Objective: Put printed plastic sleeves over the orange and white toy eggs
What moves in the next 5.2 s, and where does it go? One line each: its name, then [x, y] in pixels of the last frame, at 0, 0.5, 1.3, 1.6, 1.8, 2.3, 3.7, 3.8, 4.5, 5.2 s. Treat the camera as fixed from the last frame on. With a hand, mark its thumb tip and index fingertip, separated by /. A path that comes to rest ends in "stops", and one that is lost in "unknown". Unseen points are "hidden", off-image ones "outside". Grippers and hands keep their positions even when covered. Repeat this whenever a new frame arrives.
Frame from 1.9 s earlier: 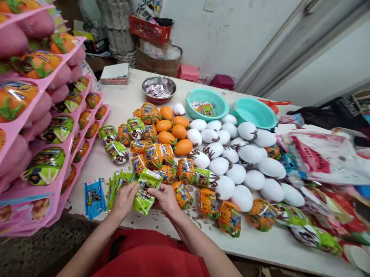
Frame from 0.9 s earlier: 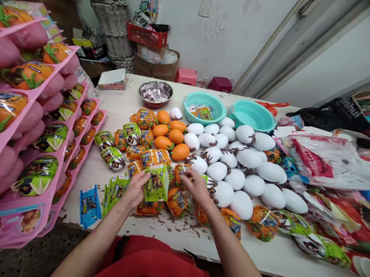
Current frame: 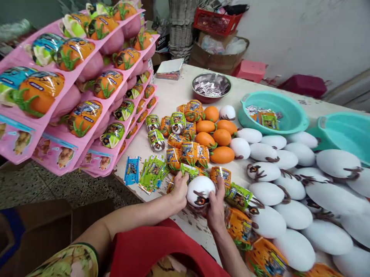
green printed sleeve: [191, 172] [183, 172] [182, 183] [181, 187] [180, 196] [185, 197] [239, 167] [239, 167] [241, 170] [241, 170]
white toy egg: [201, 192] [209, 190] [191, 204] [192, 204] [186, 208] [185, 210] [239, 172] [239, 172] [240, 175] [240, 175]
green printed sleeve: hidden hidden hidden hidden hidden hidden [155, 173] [153, 173] [178, 187] [200, 189]
left hand: [192, 171]/[189, 173] [185, 165]/[183, 167] [193, 179]/[192, 182] [187, 181]/[185, 186] [191, 189]/[189, 194] [185, 206]/[187, 197] [155, 165]/[151, 166] [153, 164]/[151, 166] [181, 179]/[174, 181] [206, 180]/[205, 179]
right hand: [210, 190]/[219, 177] [216, 189]/[209, 182] [192, 212]/[191, 185] [192, 211]/[194, 184] [184, 215]/[183, 185] [190, 213]/[188, 195] [238, 169]/[243, 175] [240, 169]/[248, 173] [184, 187]/[184, 193] [220, 199]/[220, 202]

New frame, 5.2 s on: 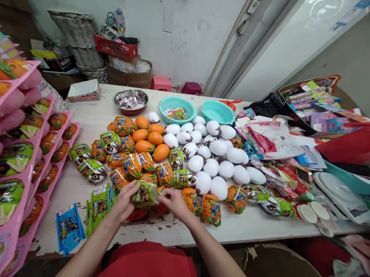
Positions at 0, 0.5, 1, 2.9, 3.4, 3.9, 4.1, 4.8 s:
green printed sleeve: [145, 194] [131, 192] [133, 187] [153, 212] [176, 182] [194, 159] stops
white toy egg: [195, 163] [193, 165] [194, 159] [152, 212] [176, 183] [192, 163] stops
green printed sleeve: hidden hidden hidden hidden [101, 207] [92, 213] [93, 213] [146, 203]
left hand: [142, 184]/[143, 183] [127, 184]/[126, 182] [128, 180]/[130, 178] [127, 226]/[135, 212] [98, 203]/[91, 210] [80, 210]/[82, 213] [85, 209]/[85, 217] [141, 193]/[144, 192]
right hand: [164, 190]/[166, 193] [198, 166]/[187, 160] [190, 165]/[193, 153] [154, 214]/[152, 205] unknown

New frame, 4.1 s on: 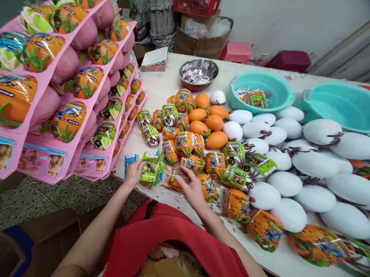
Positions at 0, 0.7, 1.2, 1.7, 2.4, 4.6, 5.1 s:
green printed sleeve: [150, 168] [194, 184] [198, 167] [208, 171] [202, 180] hidden hidden
white toy egg: [264, 195] [264, 195] [266, 190] [242, 191] [205, 196] hidden hidden
left hand: [145, 163]/[145, 168] [198, 174]/[199, 174] [202, 164]/[200, 162] [211, 167]/[212, 165] [207, 167]/[205, 159] [133, 160]/[133, 164] [152, 161]/[147, 162]
right hand: [177, 176]/[179, 167] [208, 186]/[209, 190] [255, 189]/[283, 191] [260, 197]/[249, 187] [216, 204]/[204, 183] unknown

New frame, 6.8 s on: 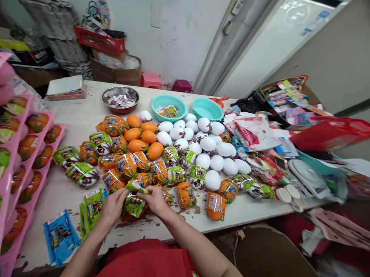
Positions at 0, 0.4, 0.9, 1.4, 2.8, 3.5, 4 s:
green printed sleeve: [135, 199] [155, 191] [159, 198] [162, 216] [206, 190] [207, 195] [215, 216]
white toy egg: [213, 181] [213, 181] [213, 181] [213, 181] [223, 200] [217, 212] [222, 227]
left hand: [129, 190]/[127, 196] [142, 183]/[144, 184] [155, 193]/[155, 192] [161, 210]/[162, 214] [221, 189]/[215, 187] [220, 198]/[208, 191] [238, 239]/[223, 219]
right hand: [136, 192]/[139, 196] [164, 190]/[162, 188] [162, 192]/[163, 196] [169, 217]/[167, 219] [237, 200]/[220, 196] [236, 209]/[214, 201] [244, 236]/[220, 217]

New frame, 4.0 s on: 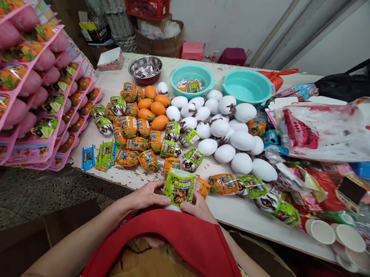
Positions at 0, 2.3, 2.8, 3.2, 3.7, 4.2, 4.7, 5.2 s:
green printed sleeve: [179, 187] hidden [212, 165] stops
white toy egg: [179, 196] hidden [210, 169] stops
green printed sleeve: hidden [105, 155] [122, 159] [147, 161] [174, 159] [167, 147] [151, 156] [157, 161]
white toy egg: [220, 128] [220, 128] [220, 128] [220, 128] [220, 128] [220, 128] [219, 129] [181, 168]
left hand: [171, 201]/[177, 187] [101, 149]/[101, 151] [121, 157]/[126, 156] [145, 154]/[144, 160] [171, 151]/[172, 154] [166, 141]/[169, 139] [151, 149]/[153, 148] [158, 152]/[164, 151]

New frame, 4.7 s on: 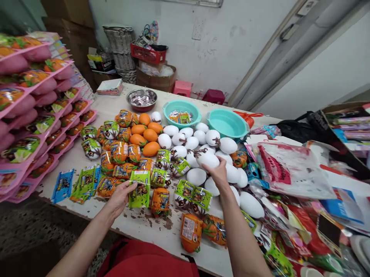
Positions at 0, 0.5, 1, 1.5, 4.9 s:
green printed sleeve: [139, 189] [146, 198] [137, 207] [152, 207] [246, 265]
white toy egg: [208, 160] [170, 203] [152, 220] [155, 223] [241, 264]
left hand: [140, 182]/[143, 179] [148, 189]/[154, 186] [144, 196]/[148, 196] [145, 215]/[148, 200] unknown
right hand: [203, 164]/[216, 156] [181, 193]/[169, 191] [158, 222]/[151, 211] [162, 228]/[158, 206] outside

